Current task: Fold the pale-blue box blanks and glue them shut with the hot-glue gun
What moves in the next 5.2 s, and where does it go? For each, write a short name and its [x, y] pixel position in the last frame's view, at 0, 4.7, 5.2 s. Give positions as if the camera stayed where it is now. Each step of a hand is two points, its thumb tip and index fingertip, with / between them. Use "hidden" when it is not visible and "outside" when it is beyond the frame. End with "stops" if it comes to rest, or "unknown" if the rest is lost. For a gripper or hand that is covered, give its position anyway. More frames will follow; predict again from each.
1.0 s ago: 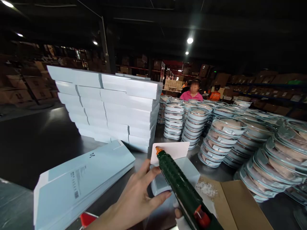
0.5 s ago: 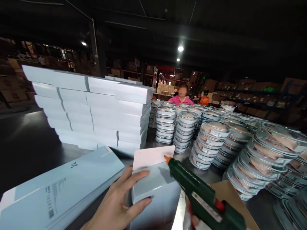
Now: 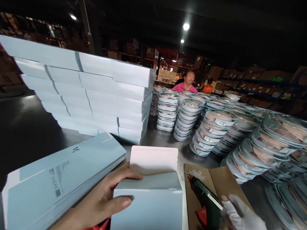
green hot-glue gun: [207, 199] hidden [200, 188]
pale-blue cardboard box: [150, 198] [153, 181] [149, 185]
left hand: [133, 194]/[141, 179] [151, 185]/[153, 170] [141, 183]/[144, 167]

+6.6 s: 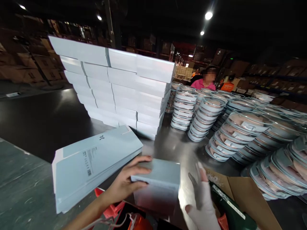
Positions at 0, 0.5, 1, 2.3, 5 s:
green hot-glue gun: [230, 210] [230, 210] [230, 210] [230, 210] [223, 206]
pale-blue cardboard box: [157, 184] [179, 154] [168, 131] [170, 134] [170, 134]
pale-blue cardboard box: [96, 158] [96, 158] [102, 153] [177, 173] [167, 211]
left hand: [146, 180]/[149, 171] [140, 162]/[142, 155] [110, 137]/[99, 136] [155, 171]/[153, 145] [143, 227]/[152, 193]
right hand: [176, 197]/[182, 172] [180, 170]/[181, 155] [166, 141]/[168, 132] [199, 173]/[202, 149] [229, 220]/[229, 210]

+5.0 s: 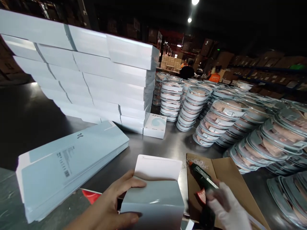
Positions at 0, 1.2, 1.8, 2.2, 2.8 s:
green hot-glue gun: [205, 185] [216, 189] stops
pale-blue cardboard box: [154, 198] [173, 200] [158, 177] [150, 165] [168, 163]
stack of round clear-lidded containers: [216, 125] [216, 125] [216, 129] [206, 129] [200, 129]
round clear-lidded container: [228, 107] [228, 107] [228, 111] [218, 110] [209, 109]
right hand: [210, 196]/[210, 188] [187, 212]/[182, 209] [226, 110]/[229, 107] [217, 111]/[218, 109] [196, 109]/[199, 108]

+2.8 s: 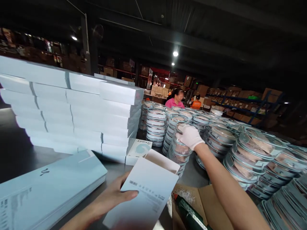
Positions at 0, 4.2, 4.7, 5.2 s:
green hot-glue gun: [189, 214] hidden [194, 208] [183, 212]
pale-blue cardboard box: [144, 195] [128, 207] [125, 201] [125, 202]
left hand: [139, 190]/[145, 174] [126, 207]/[131, 186] [115, 210]/[123, 187] [114, 222]/[121, 196]

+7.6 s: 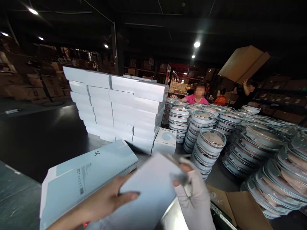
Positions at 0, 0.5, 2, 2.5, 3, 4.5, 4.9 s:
green hot-glue gun: [222, 218] [222, 218] hidden outside [225, 225] stops
pale-blue cardboard box: [144, 195] [160, 191] [164, 220] [159, 221] outside [155, 184] [201, 171]
round clear-lidded container: [213, 139] [213, 139] [213, 139] [213, 139] [213, 139] [210, 138] [201, 148]
left hand: [141, 194]/[148, 174] [140, 170]/[145, 162] outside/[166, 213] outside/[154, 206] outside/[148, 216] [139, 167]/[150, 171] [187, 151]/[193, 155]
right hand: [177, 181]/[177, 167] [180, 182]/[191, 164] unknown

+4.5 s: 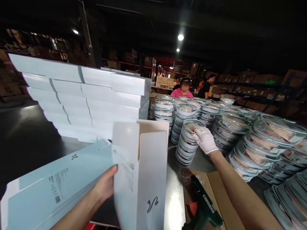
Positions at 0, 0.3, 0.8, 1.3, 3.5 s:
green hot-glue gun: [204, 203] [204, 203] [204, 203] hidden [183, 187]
pale-blue cardboard box: [140, 176] [184, 158] [168, 172] [151, 189] [150, 181]
round clear-lidded container: [193, 128] [185, 137] [169, 154] [148, 178] hidden
left hand: [121, 162]/[135, 165] [172, 141]/[178, 144] [152, 174]/[159, 156] [131, 206]/[136, 171] [145, 188]/[147, 171]

